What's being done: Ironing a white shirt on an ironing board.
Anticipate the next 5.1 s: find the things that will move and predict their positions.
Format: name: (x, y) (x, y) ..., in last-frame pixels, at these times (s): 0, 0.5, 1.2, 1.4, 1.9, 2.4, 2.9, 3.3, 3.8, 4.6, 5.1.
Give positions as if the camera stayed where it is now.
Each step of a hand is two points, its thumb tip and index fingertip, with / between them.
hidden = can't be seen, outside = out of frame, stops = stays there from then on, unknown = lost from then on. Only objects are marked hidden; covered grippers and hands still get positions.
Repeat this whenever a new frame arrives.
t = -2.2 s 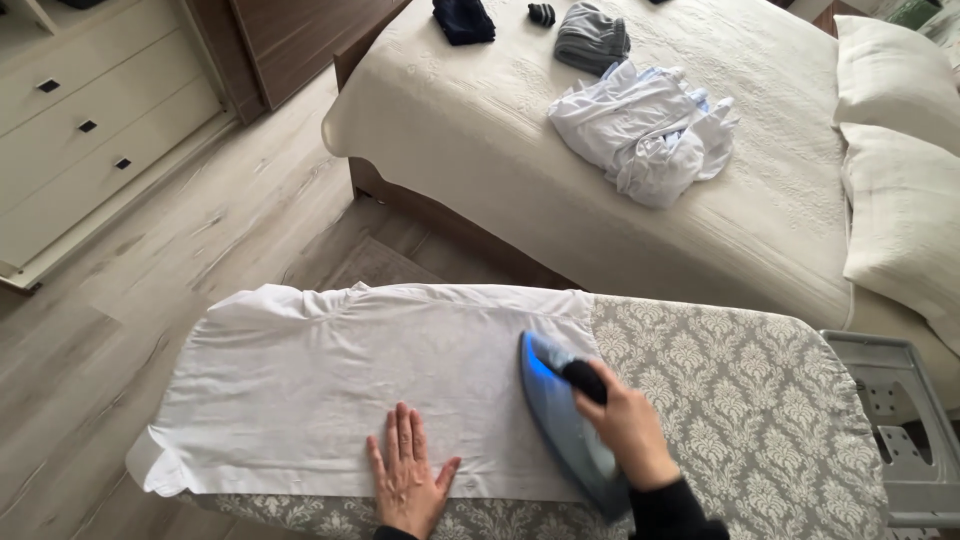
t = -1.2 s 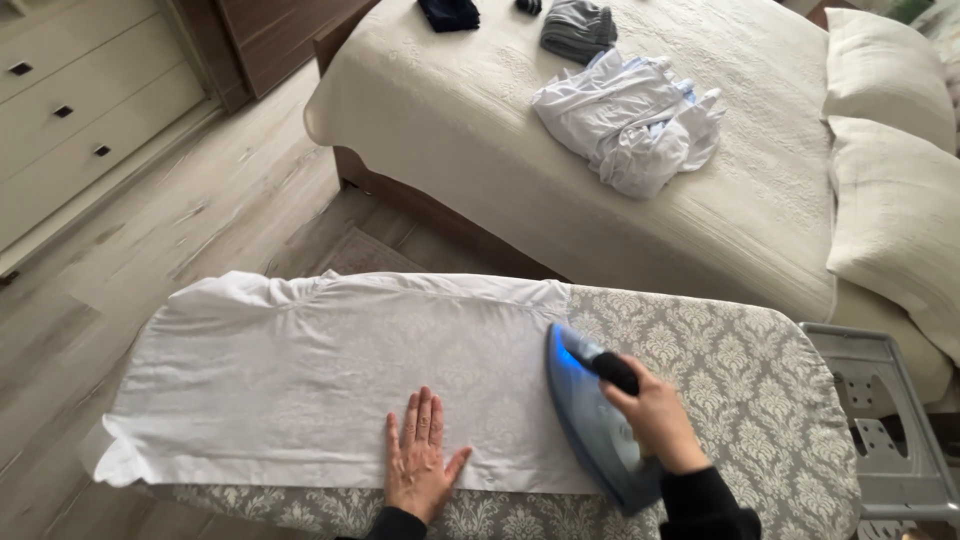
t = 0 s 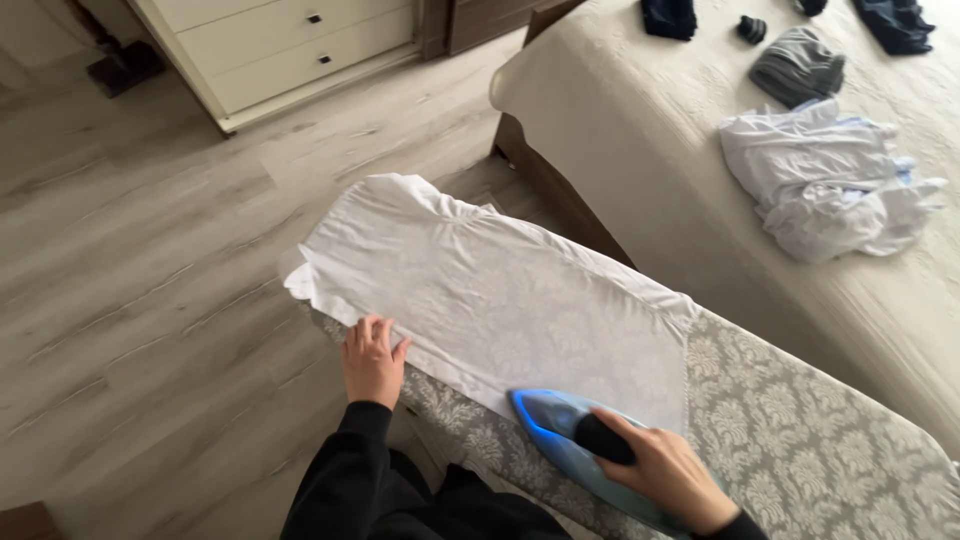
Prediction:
blue steam iron: (590, 453) (499, 399) (422, 348) (394, 333) (425, 344) (362, 308) (360, 310) (358, 309) (361, 309) (394, 324) (510, 390)
white shirt: (502, 307) (502, 307) (502, 307) (502, 307) (472, 267) (467, 263) (467, 263) (467, 263) (467, 263) (505, 281) (494, 306)
left hand: (409, 341)/(392, 324) (354, 318)/(318, 322) (339, 307)/(326, 319) (324, 294)/(308, 304) (305, 283)/(294, 293) (279, 289)/(275, 293) (278, 278)/(275, 282) (284, 272)/(280, 277) (293, 286)/(278, 284) (314, 291)/(303, 299) (381, 323)/(366, 296)
right hand: (599, 464)/(590, 403) (494, 407)/(486, 354) (417, 343)/(414, 297) (388, 327)/(387, 283) (421, 343)/(415, 298) (357, 312)/(349, 269) (357, 311)/(347, 267) (354, 310)/(345, 267) (357, 309)/(349, 268) (394, 324)/(388, 281) (509, 397)/(503, 346)

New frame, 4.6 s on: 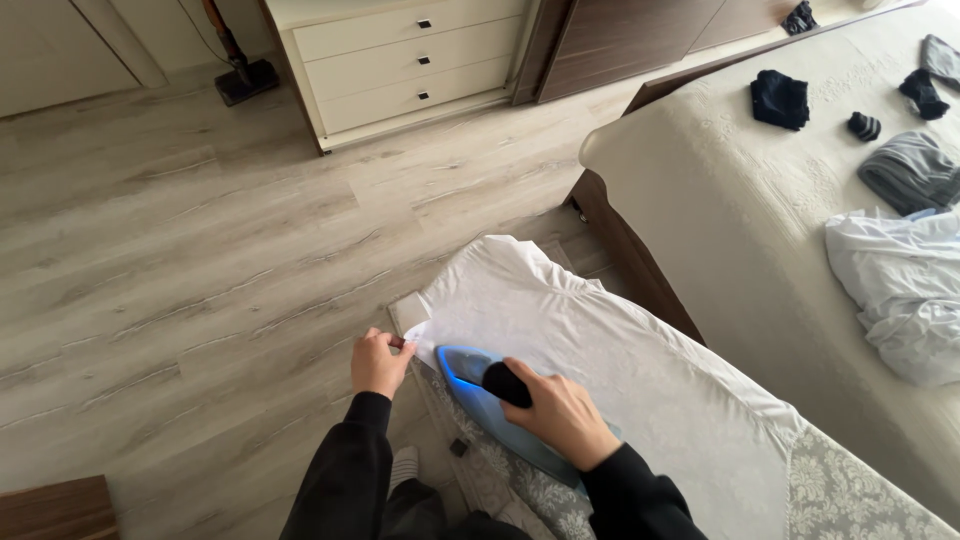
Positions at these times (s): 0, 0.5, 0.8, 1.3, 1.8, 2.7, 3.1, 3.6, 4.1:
blue steam iron: (511, 408) (619, 500) (610, 499) outside outside outside outside outside (650, 514)
white shirt: (615, 375) (585, 390) stops
left hand: (413, 343)/(400, 349) (480, 393)/(472, 364) (516, 419)/(510, 386) (532, 432)/(520, 392) (577, 470)/(576, 425) (612, 501)/(600, 450) (645, 531)/(639, 475) outside/(660, 481) (548, 441)/(522, 397)
right hand: (512, 409)/(509, 362) (618, 507)/(613, 449) (612, 509)/(606, 451) outside/(683, 515) outside outside outside outside (648, 512)/(662, 461)

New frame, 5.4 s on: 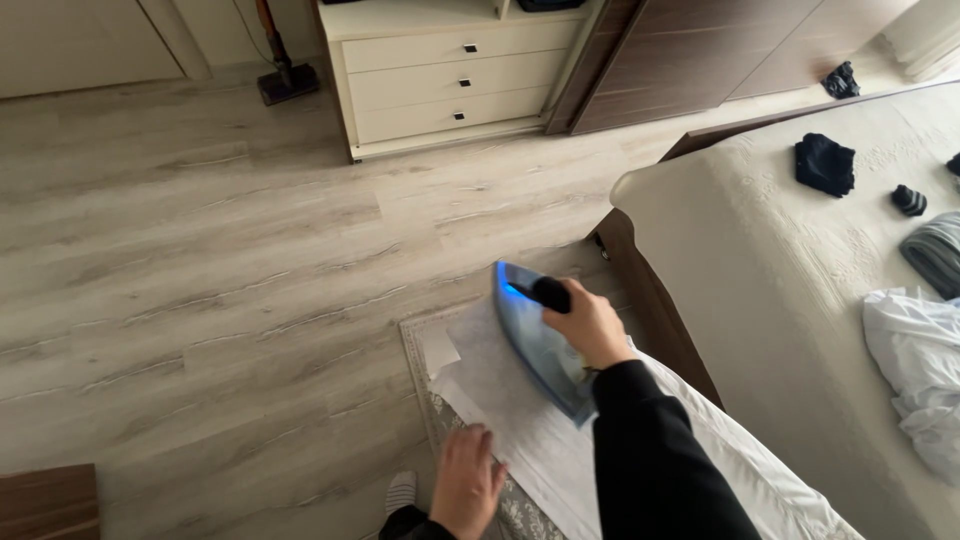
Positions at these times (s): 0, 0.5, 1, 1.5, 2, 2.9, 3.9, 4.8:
blue steam iron: (546, 333) (495, 366) (503, 380) (556, 328) (523, 430) (520, 418) (490, 407) (529, 389)
left hand: (507, 462)/(482, 429) (438, 381)/(427, 388) (437, 383)/(426, 389) (439, 384)/(425, 392) (436, 390)/(426, 392) (419, 384)/(415, 384) (388, 373)/(385, 375) (432, 388)/(423, 391)
right hand: (544, 316)/(554, 286) (497, 352)/(499, 317) (504, 366)/(508, 330) (557, 307)/(569, 284) (518, 415)/(533, 379) (532, 435)/(517, 385) (499, 423)/(481, 378) (535, 387)/(530, 346)

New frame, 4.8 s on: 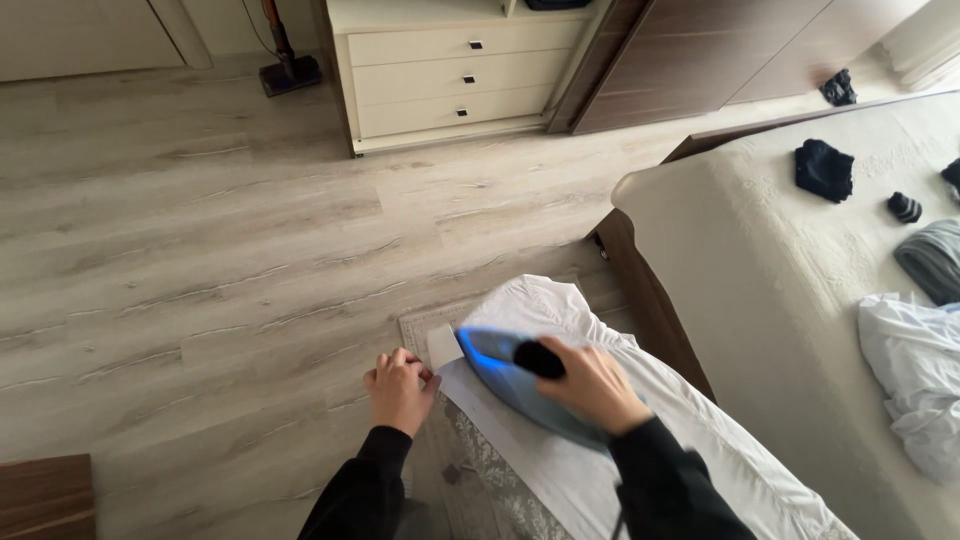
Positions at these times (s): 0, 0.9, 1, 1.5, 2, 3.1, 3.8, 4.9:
blue steam iron: (535, 384) (630, 480) (640, 454) (664, 474) outside outside outside (594, 492)
left hand: (437, 381)/(428, 384) (562, 474)/(535, 411) (562, 475)/(536, 412) (546, 454)/(531, 409) (532, 416)/(529, 384) outside/(632, 493) (555, 434)/(557, 386) (533, 432)/(519, 379)
right hand: (541, 383)/(538, 342) (642, 479)/(643, 430) (650, 450)/(657, 411) (671, 457)/(685, 427) outside/(578, 522) outside outside (601, 492)/(611, 456)

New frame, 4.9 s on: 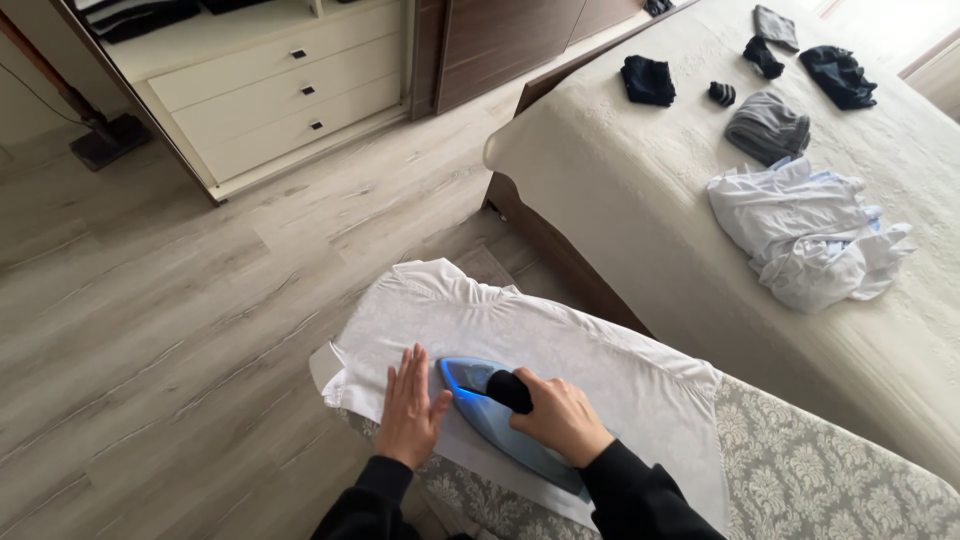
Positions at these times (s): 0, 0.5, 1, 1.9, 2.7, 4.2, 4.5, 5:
blue steam iron: (513, 420) (559, 431) (561, 346) (689, 517) (862, 490) (851, 501) stops
white shirt: (540, 360) (540, 360) (540, 360) (540, 360) (540, 360) (540, 373) (523, 358) (501, 417)
left hand: (448, 392)/(421, 350) (469, 416)/(425, 367) (469, 417)/(425, 369) outside/(705, 512) outside/(905, 536) (414, 237)/(404, 242) (359, 219)/(353, 225) (239, 382)/(237, 381)
right hand: (518, 417)/(519, 382) (565, 426)/(560, 387) (557, 329)/(570, 300) (720, 522)/(741, 493) (847, 524)/outside (696, 367)/(691, 371) (716, 395)/(708, 395) outside

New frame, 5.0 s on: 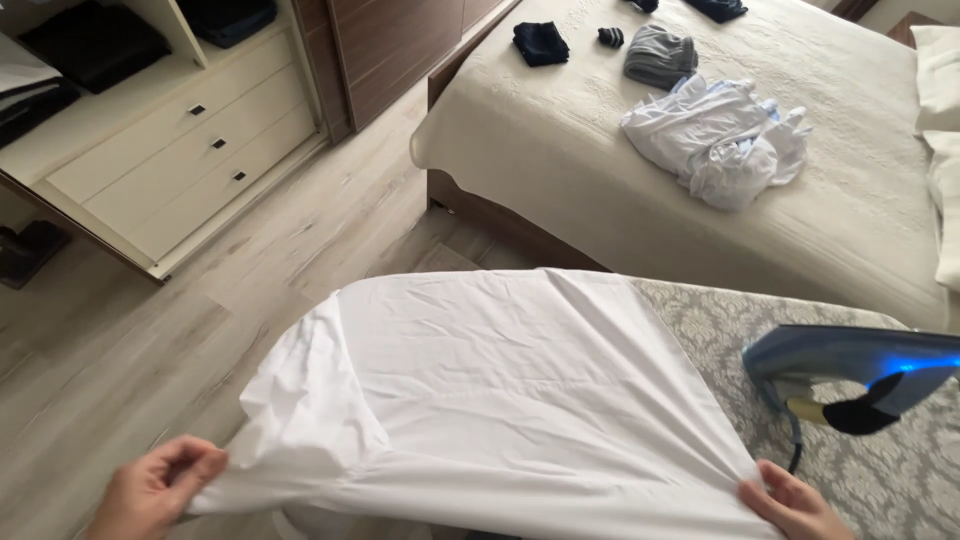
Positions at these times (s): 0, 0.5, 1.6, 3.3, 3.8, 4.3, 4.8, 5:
white shirt: (487, 405) (483, 393) (505, 349) (517, 392) (499, 361) (507, 353) (503, 381) (499, 382)
left hand: (223, 455)/(221, 455) (371, 375)/(351, 362) (336, 277)/(331, 286) (289, 456)/(294, 453) (343, 301)/(324, 307) (334, 280)/(318, 279) (443, 480)/(446, 462) (445, 482)/(444, 475)
right hand: (744, 482)/(734, 467) (650, 421)/(660, 412) (646, 293)/(656, 296) (692, 453)/(707, 457) (675, 296)/(685, 310) (698, 304)/(706, 321) (679, 469)/(692, 484) (688, 475)/(699, 488)

